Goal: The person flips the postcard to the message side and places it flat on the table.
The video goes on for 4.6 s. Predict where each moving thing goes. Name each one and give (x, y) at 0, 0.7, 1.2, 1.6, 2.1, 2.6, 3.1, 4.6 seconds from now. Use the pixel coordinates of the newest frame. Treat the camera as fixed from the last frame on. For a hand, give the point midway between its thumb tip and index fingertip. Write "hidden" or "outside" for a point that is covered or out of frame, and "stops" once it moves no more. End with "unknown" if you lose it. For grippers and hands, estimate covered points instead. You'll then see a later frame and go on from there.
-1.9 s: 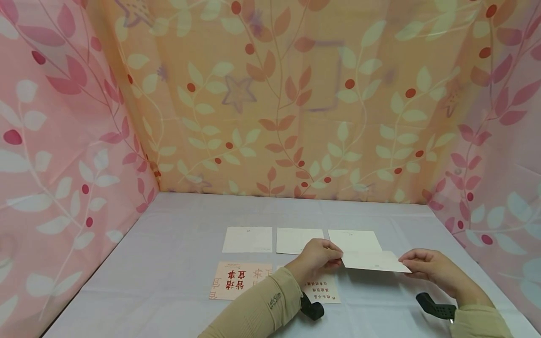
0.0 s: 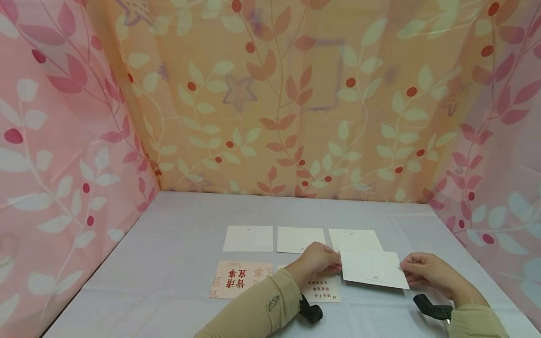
white postcard: (373, 268) (373, 275) (373, 281) (374, 282) (375, 282) (375, 282) (368, 285) (368, 285)
left hand: (341, 261) (342, 272) (342, 277) (343, 280) (343, 280) (343, 280) (341, 274) (286, 257)
right hand: (400, 270) (400, 276) (401, 280) (401, 280) (401, 281) (402, 281) (393, 270) (338, 258)

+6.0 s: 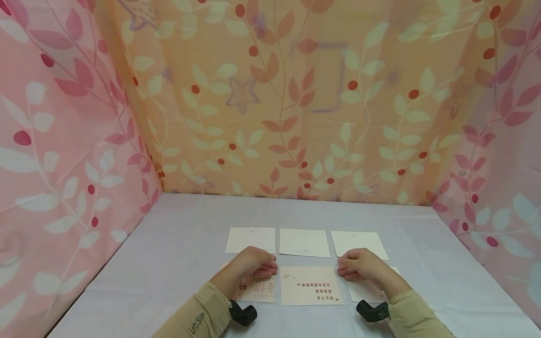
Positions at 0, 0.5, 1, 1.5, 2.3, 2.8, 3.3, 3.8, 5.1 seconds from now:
cream postcard with small red text: (310, 285) (310, 285) (310, 284) (311, 284) (312, 283) (312, 282) (311, 281) (308, 272) (306, 260)
left hand: (273, 262) (274, 261) (277, 260) (275, 256) (280, 262) (284, 268) (283, 268) (280, 260) (278, 256)
right hand: (337, 266) (337, 266) (336, 266) (337, 267) (337, 267) (336, 267) (337, 267) (334, 267) (329, 257)

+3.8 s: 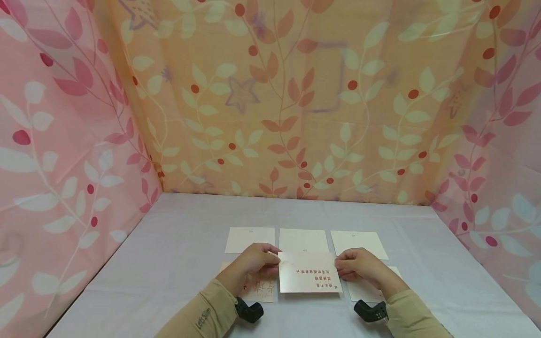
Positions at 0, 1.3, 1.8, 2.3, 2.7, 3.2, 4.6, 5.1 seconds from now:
cream postcard with small red text: (309, 272) (306, 260) stops

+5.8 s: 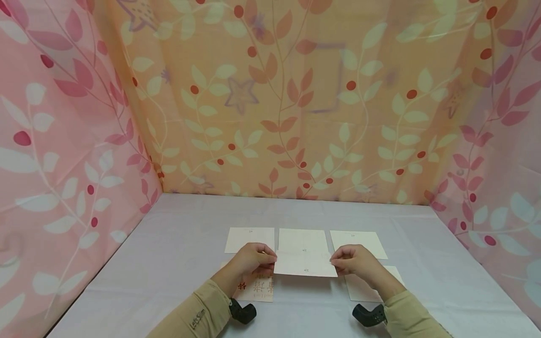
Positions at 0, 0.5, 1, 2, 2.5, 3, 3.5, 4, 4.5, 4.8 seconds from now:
cream postcard with small red text: (304, 263) (305, 264) (304, 266) (307, 276) (308, 275) (308, 278) (308, 279) (302, 283) stops
left hand: (276, 262) (275, 260) (275, 261) (277, 271) (277, 269) (277, 268) (277, 266) (273, 263) (262, 260) (252, 258)
right hand: (330, 264) (331, 265) (330, 269) (332, 276) (332, 274) (333, 274) (334, 273) (331, 268) (313, 261) (300, 259)

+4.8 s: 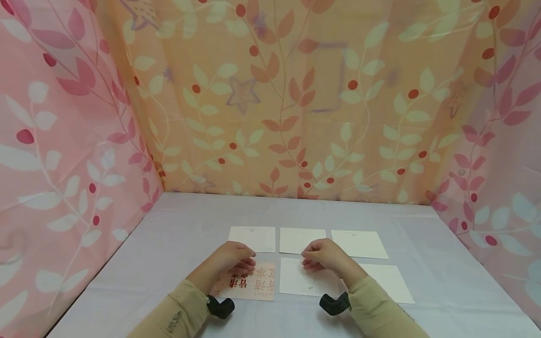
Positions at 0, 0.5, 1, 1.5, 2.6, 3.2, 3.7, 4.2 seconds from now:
left hand: (253, 257) (235, 255) (220, 253) (212, 256) (215, 256) (218, 264) stops
right hand: (301, 258) (282, 262) (274, 266) (273, 268) stops

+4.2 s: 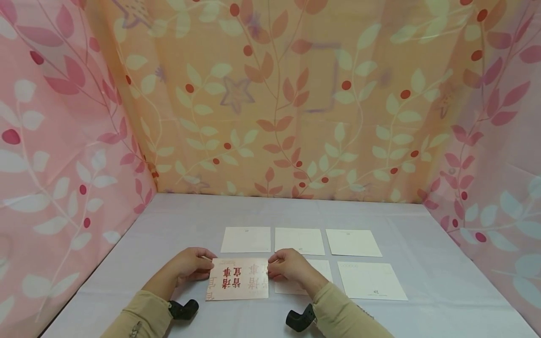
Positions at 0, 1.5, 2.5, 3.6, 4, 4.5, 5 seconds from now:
pink postcard with large red characters: (238, 279) (242, 267) (243, 260) stops
right hand: (266, 269) (268, 267) (269, 262) (268, 258) stops

